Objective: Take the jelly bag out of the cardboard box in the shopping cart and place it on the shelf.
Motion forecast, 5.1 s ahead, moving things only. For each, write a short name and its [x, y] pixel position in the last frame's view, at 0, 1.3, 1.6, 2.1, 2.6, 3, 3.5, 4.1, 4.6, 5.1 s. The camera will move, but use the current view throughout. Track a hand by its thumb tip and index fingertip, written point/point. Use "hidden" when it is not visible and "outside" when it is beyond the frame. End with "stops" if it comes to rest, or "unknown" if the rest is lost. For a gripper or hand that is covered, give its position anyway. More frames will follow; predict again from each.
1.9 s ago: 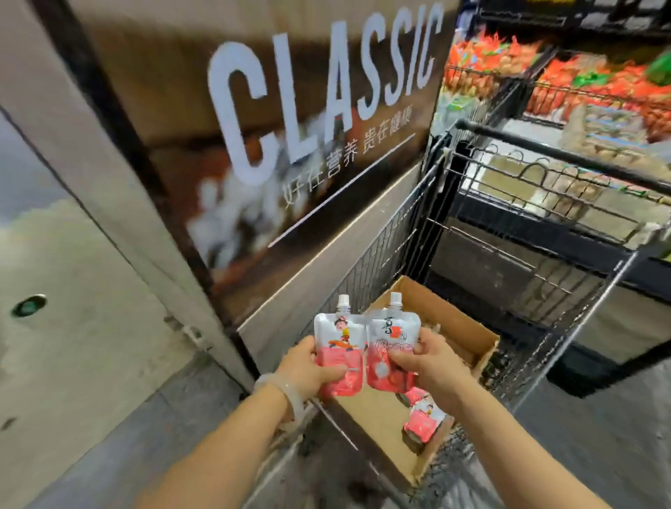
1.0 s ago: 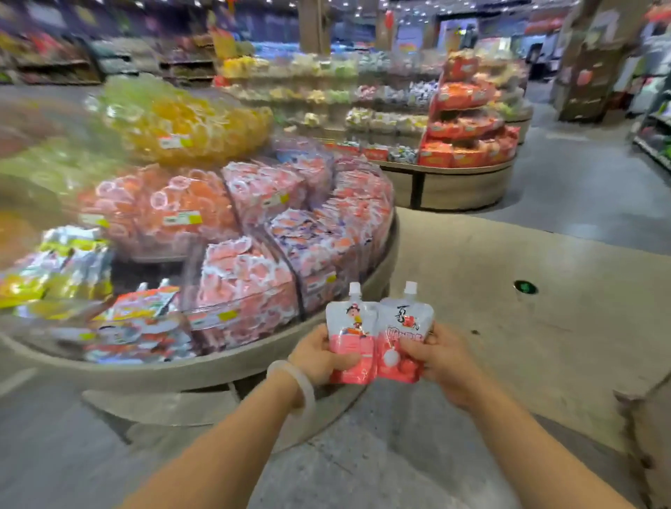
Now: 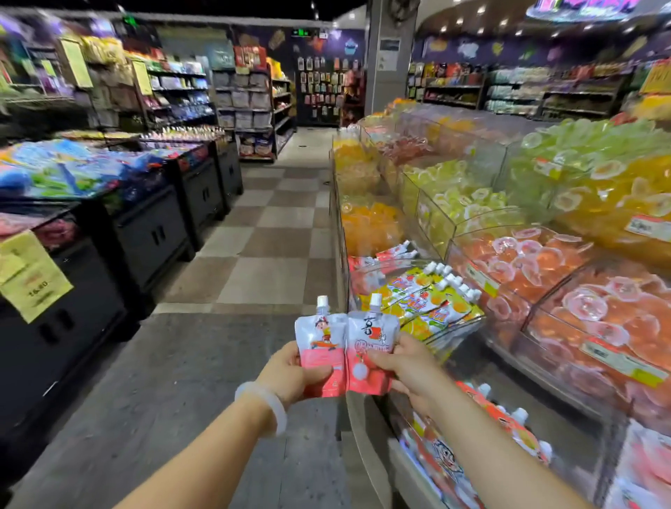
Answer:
pink and white jelly pouch: [322, 353] [338, 208] [378, 227] [380, 243] [398, 252] [400, 266] [406, 286] [404, 283] [406, 289] [399, 266]
pink and white jelly pouch: [371, 352] [359, 219] [396, 252] [401, 278] [401, 268] [401, 260] [401, 270] [398, 269] stops
left hand: [329, 372]/[329, 351] [340, 221]/[343, 216] [373, 237]/[377, 234] [375, 246]/[383, 248] [382, 260]/[392, 253] [387, 266]/[393, 263] [394, 275]/[397, 281] [379, 272]/[399, 279] [372, 267]/[394, 279] [383, 256]/[406, 255]
right hand: [366, 360]/[365, 342] [356, 221]/[363, 219] [393, 252]/[399, 256] [398, 279]/[404, 284] [395, 244]/[395, 256] [395, 269]/[398, 268] [389, 287]/[399, 290] [388, 285]/[412, 282] [393, 290]/[417, 289] [386, 264]/[400, 265]

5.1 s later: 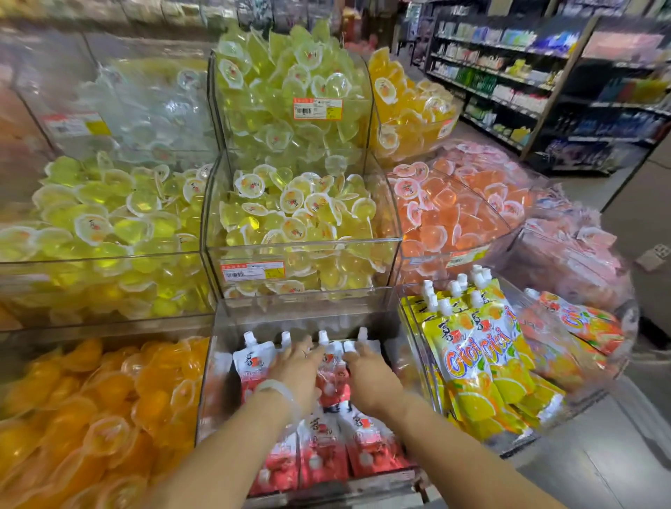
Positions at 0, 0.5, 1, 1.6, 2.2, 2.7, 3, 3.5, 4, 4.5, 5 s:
left hand: [316, 384]/[324, 338] [505, 377]/[501, 313] outside outside outside outside outside outside outside outside outside
right hand: [352, 380]/[344, 355] [510, 361]/[507, 319] outside outside outside outside outside outside outside outside outside

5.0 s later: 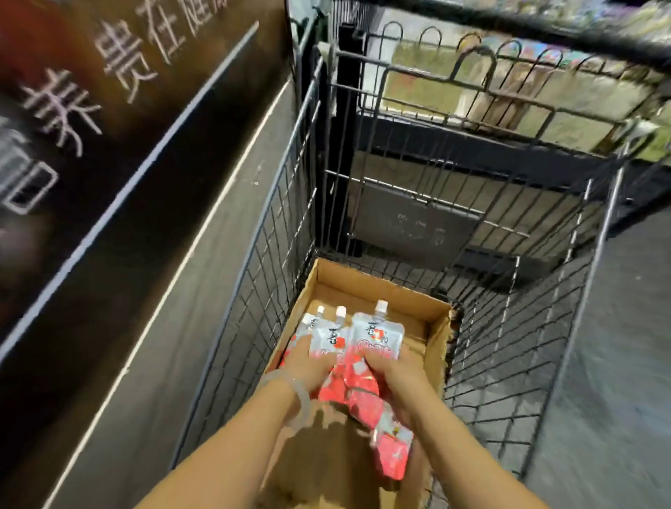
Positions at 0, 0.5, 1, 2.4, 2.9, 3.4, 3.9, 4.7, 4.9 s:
pink and white jelly pouch: [331, 359] outside hidden hidden hidden hidden hidden hidden hidden
pink and white jelly pouch: [373, 351] outside hidden hidden hidden hidden hidden hidden hidden
left hand: [347, 357]/[339, 342] outside unknown
right hand: [359, 356]/[358, 348] outside unknown

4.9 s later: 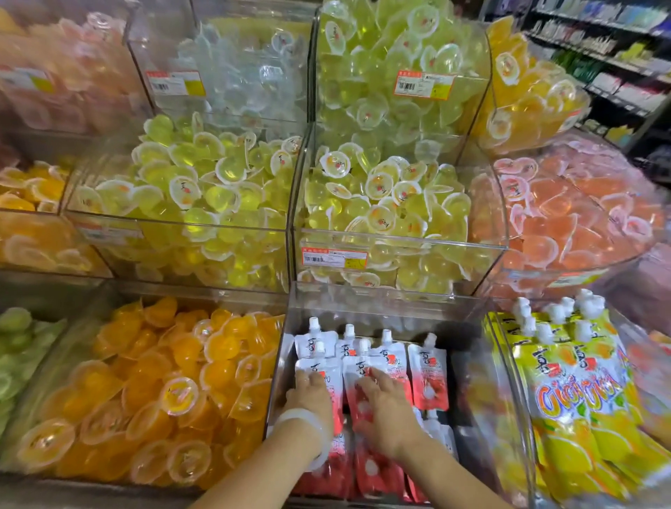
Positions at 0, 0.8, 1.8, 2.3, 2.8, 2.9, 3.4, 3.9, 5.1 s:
pink and white jelly pouch: [320, 386] [387, 433] hidden hidden hidden hidden hidden hidden hidden
pink and white jelly pouch: [365, 388] [430, 423] hidden hidden hidden hidden hidden hidden hidden
left hand: [309, 408]/[309, 360] [648, 425]/[637, 368] outside outside outside outside outside outside outside
right hand: [354, 416]/[355, 370] [658, 420]/[661, 368] outside outside outside outside outside outside outside

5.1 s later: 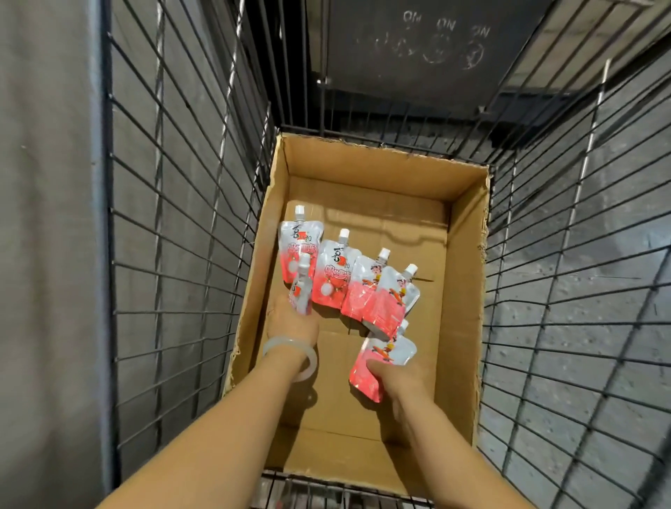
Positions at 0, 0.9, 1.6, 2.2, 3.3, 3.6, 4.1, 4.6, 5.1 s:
pink and white jelly pouch: [301, 290] outside hidden hidden hidden hidden hidden hidden hidden
pink and white jelly pouch: [382, 364] outside hidden hidden hidden hidden hidden hidden hidden
left hand: [307, 302]/[295, 300] outside unknown
right hand: [358, 365]/[373, 355] outside unknown

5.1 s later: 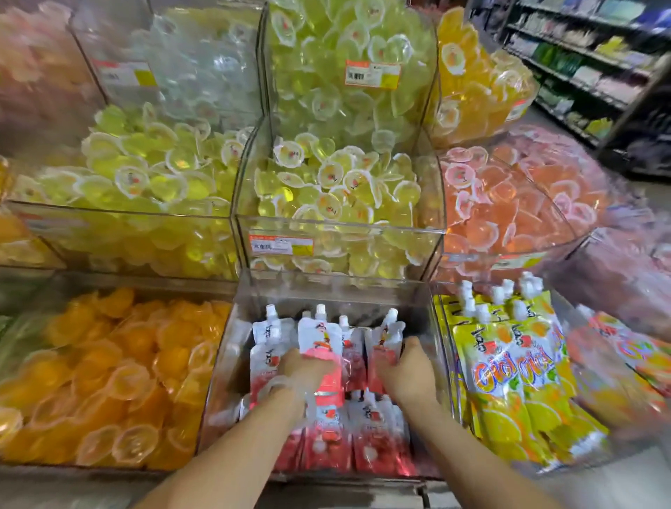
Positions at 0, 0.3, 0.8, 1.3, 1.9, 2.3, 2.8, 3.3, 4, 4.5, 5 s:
pink and white jelly pouch: [321, 354] [295, 343] [335, 342] [392, 362] [389, 366] [386, 364] [389, 369] hidden hidden hidden hidden
pink and white jelly pouch: [384, 353] [356, 353] [363, 362] [363, 362] [363, 362] [363, 362] [363, 362] hidden hidden hidden hidden
left hand: [337, 362]/[317, 359] [310, 353]/[303, 345] [346, 344]/[338, 348] [381, 377]/[392, 371] [326, 406]/[340, 350] [322, 410]/[340, 362] [317, 418]/[342, 361] [487, 369]/[477, 315] outside outside outside
right hand: [380, 347]/[393, 352] [355, 376]/[350, 360] [347, 401]/[339, 369] [375, 400]/[414, 377] [386, 415]/[387, 360] [382, 398]/[384, 362] [363, 415]/[369, 369] [526, 367]/[519, 337] outside outside outside

